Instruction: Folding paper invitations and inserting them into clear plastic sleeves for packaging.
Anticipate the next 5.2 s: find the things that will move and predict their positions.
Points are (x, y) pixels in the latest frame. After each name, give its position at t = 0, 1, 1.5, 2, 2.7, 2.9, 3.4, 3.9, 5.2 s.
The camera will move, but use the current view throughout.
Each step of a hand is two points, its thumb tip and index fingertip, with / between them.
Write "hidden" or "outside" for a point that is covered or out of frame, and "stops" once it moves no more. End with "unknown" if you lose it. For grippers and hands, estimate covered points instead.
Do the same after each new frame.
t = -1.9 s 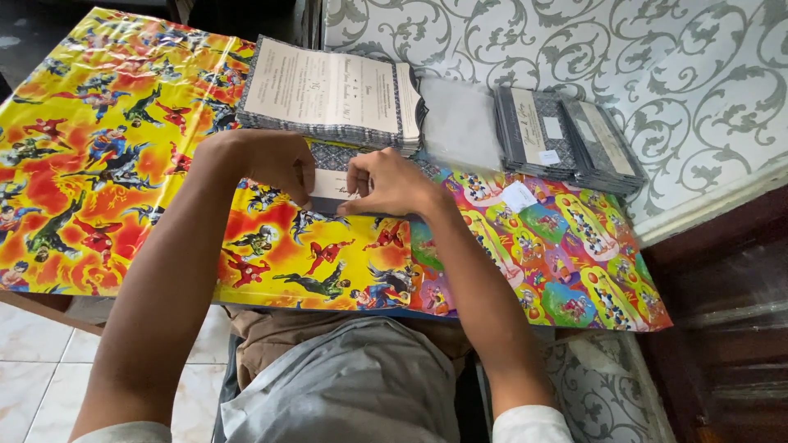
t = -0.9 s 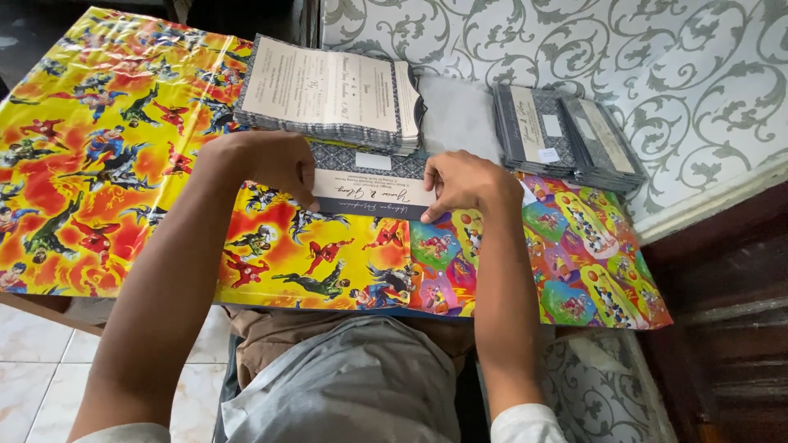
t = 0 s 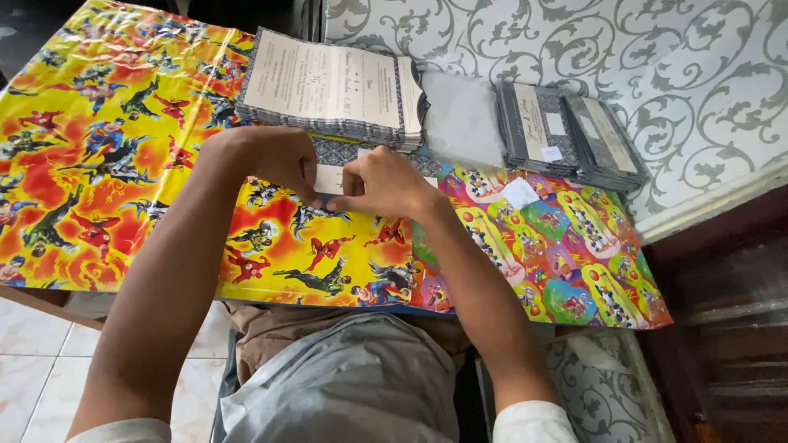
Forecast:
folded navy and cream invitation: (367, 180) (370, 180) (371, 189) (370, 191) (375, 158) (381, 120) (374, 104) (352, 147) (332, 147)
left hand: (315, 208)/(312, 192) (314, 206)/(312, 190) (347, 177)/(335, 148) (351, 187)/(345, 153) (346, 143)/(334, 133) (339, 113)/(326, 113) (334, 105)/(327, 107) (324, 101)/(317, 92) (354, 186)/(344, 106)
right hand: (328, 207)/(352, 200) (397, 184)/(408, 160) (369, 217)/(375, 167) (364, 222)/(372, 151) (429, 112)/(456, 84) (447, 94)/(457, 83) (396, 118)/(404, 121) (386, 141)/(391, 145) (439, 141)/(439, 114)

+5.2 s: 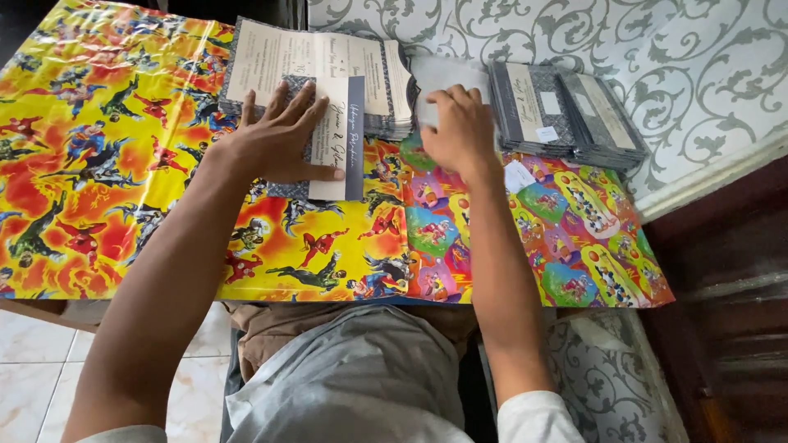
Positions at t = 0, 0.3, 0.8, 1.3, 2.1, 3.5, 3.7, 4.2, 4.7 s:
clear plastic sleeve: hidden (450, 101) (449, 102) (395, 79) (380, 132) (340, 92) (354, 102) (364, 86) (322, 125)
left hand: (344, 176)/(330, 94) (356, 168)/(347, 91) (364, 185)/(361, 108) (359, 106)/(300, 16) (345, 119)/(341, 70) (319, 57)/(281, 31) (302, 52)/(281, 12) (292, 36)/(286, 29) (309, 46)/(270, 4)
right hand: (430, 126)/(428, 98) (446, 153)/(444, 130) (490, 127)/(462, 111) (428, 73)/(415, 65) (431, 75)/(422, 67) (363, 103)/(369, 66) (381, 103)/(386, 62) (430, 65)/(433, 57) (361, 108)/(373, 90)

